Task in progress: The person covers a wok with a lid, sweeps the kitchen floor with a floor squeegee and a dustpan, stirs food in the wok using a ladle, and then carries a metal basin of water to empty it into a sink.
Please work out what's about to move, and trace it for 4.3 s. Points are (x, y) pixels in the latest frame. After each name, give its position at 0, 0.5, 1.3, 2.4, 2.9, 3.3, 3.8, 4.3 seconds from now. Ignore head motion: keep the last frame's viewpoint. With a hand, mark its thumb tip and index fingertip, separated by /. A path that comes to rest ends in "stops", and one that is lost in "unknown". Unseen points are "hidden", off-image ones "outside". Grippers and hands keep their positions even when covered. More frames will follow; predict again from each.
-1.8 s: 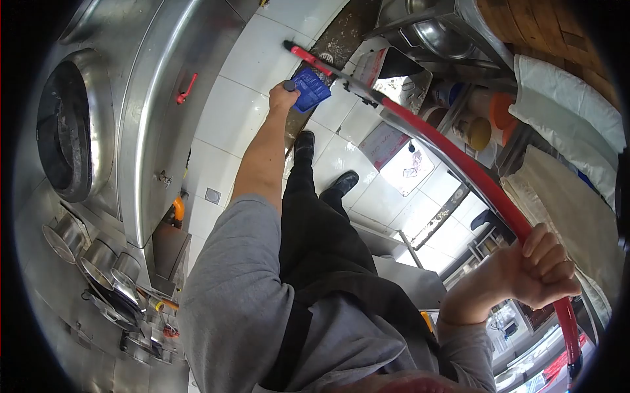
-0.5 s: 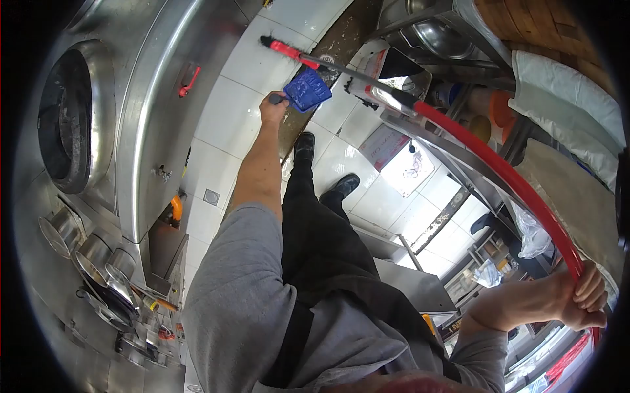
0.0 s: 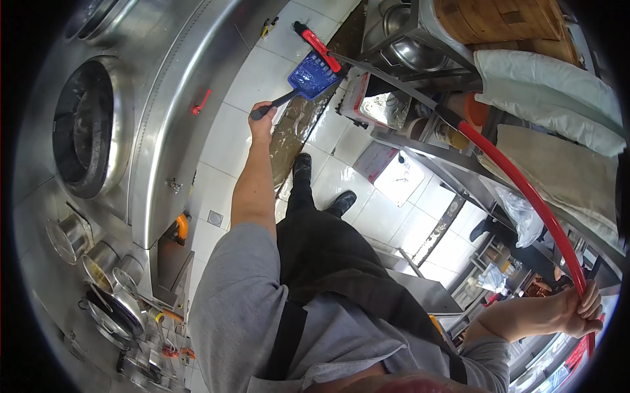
red-handled floor squeegee broom: (471, 133) (475, 194) (453, 275) (371, 75) (351, 88) (385, 122) (466, 230) (457, 288)
blue dustpan with black handle: (303, 84) (265, 120) (281, 147) (292, 117) (296, 111) (302, 108) (294, 94) (293, 103)
left hand: (275, 109)/(271, 104) (242, 138)/(235, 133) (236, 170)/(231, 163) (276, 130)/(272, 126) (284, 118)/(281, 116) (291, 115)/(287, 112) (267, 117)/(261, 113) (249, 114)/(243, 106)

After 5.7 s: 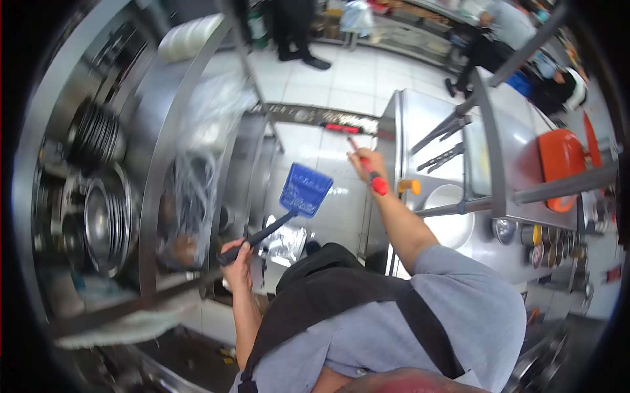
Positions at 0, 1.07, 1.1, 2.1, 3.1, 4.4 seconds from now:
red-handled floor squeegee broom: (360, 157) (381, 16) (379, 15) outside outside outside
blue dustpan with black handle: (297, 204) (302, 102) (301, 99) (262, 70) (204, 94) (268, 135)
left hand: (247, 245)/(239, 243) (277, 76)/(272, 75) (277, 73)/(272, 72) (245, 41)/(241, 42) (222, 74)/(226, 72) (256, 92)/(254, 95)
right hand: (350, 156)/(357, 161) (370, 10)/(376, 19) (368, 9)/(374, 18) outside outside outside

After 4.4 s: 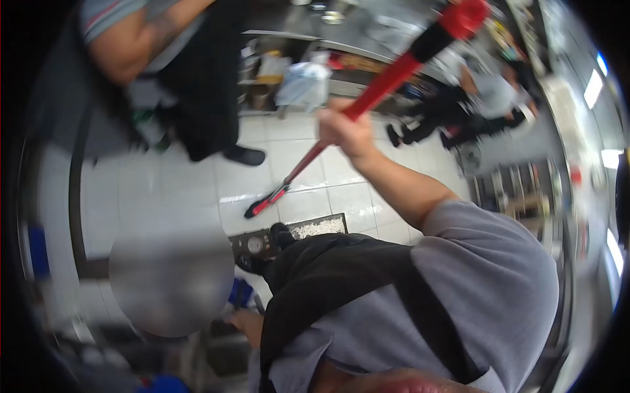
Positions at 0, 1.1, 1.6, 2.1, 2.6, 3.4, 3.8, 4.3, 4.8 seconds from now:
red-handled floor squeegee broom: (320, 147) (301, 215) (440, 377) (420, 391) outside outside outside outside outside
left hand: (231, 299)/(229, 302) (241, 306)/(240, 306) (336, 329)/(320, 336) (380, 377)/(378, 379) outside outside outside outside outside
right hand: (321, 114)/(340, 127) (293, 187)/(305, 181) outside outside outside outside outside outside outside

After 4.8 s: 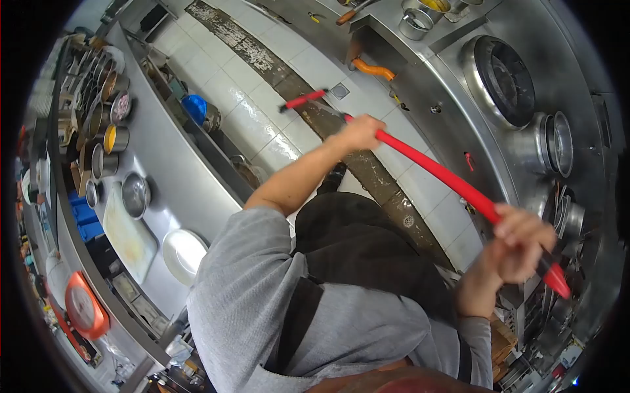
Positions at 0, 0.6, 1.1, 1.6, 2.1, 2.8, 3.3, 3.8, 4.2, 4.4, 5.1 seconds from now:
red-handled floor squeegee broom: (399, 146) (400, 116) (309, 81) (397, 112) (335, 42) (413, 130) (413, 156) (469, 257) (471, 276) (457, 263) (476, 297)
left hand: (381, 138)/(377, 134) (389, 130)/(384, 129) (298, 92)/(296, 84) (388, 133)/(380, 133) (328, 58)/(326, 49) (412, 146)/(408, 141) (383, 149)/(379, 141) (443, 245)/(436, 238) (441, 259)/(436, 252) (418, 236)/(415, 233) (446, 278)/(445, 273)
right hand: (529, 244)/(524, 237) (508, 130)/(506, 144) (355, 110)/(359, 108) (534, 137)/(521, 155) (356, 62)/(361, 63) (564, 193)/(545, 186) (469, 213)/(473, 220) (497, 338)/(496, 338) (494, 378)/(490, 372) (488, 332)/(482, 334) (484, 390)/(479, 389)

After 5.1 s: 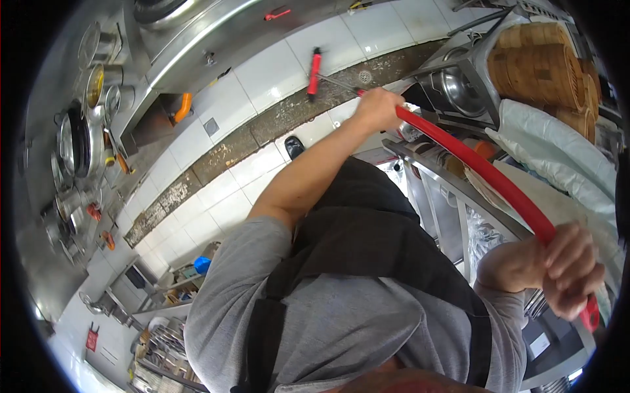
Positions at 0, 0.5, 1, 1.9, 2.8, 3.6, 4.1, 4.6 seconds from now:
red-handled floor squeegee broom: (413, 120) (438, 128) (433, 132) (444, 131) (507, 113) (286, 130) stops
left hand: (400, 110)/(391, 108) (415, 124)/(411, 119) (400, 126)/(396, 126) (415, 120)/(410, 120) (252, 162)/(246, 162) (234, 229)/(234, 228) (200, 234)/(203, 230) (202, 246)/(206, 244)
right hand: (568, 298)/(567, 283) (562, 247)/(552, 255) (577, 195)/(570, 205) (584, 216)/(572, 226) (542, 114)/(533, 119) (229, 122)/(230, 112) (226, 138)/(228, 131) (160, 157)/(161, 153)

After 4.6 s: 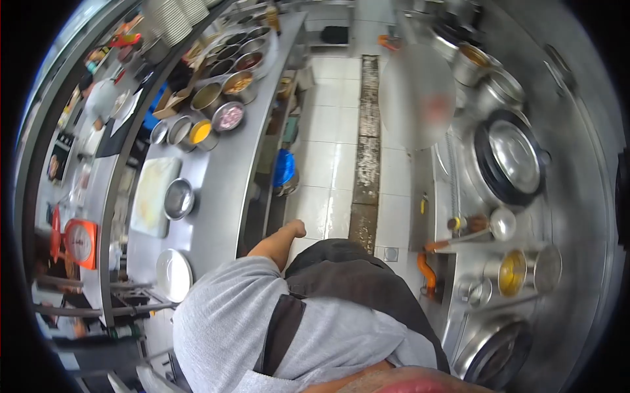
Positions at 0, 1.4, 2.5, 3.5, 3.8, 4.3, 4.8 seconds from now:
round metal wok lid: (514, 156) (514, 156) (514, 158) (465, 66) (434, 63) (403, 70) (399, 70)
long metal ladle: (474, 235) (474, 235) (486, 226) (474, 250) (496, 249) (502, 220) (513, 197)
left hand: (301, 233)/(299, 232) (362, 162)/(359, 164) (525, 144)/(530, 140) (482, 52)/(469, 49) (450, 47)/(438, 45) (417, 50)/(406, 49) (413, 51)/(402, 50)
right hand: (399, 295)/(401, 296) (429, 175)/(429, 174) (471, 192)/(473, 197) (456, 249)/(458, 254) (470, 236)/(471, 242) (490, 208)/(502, 210) (499, 184)/(509, 186)

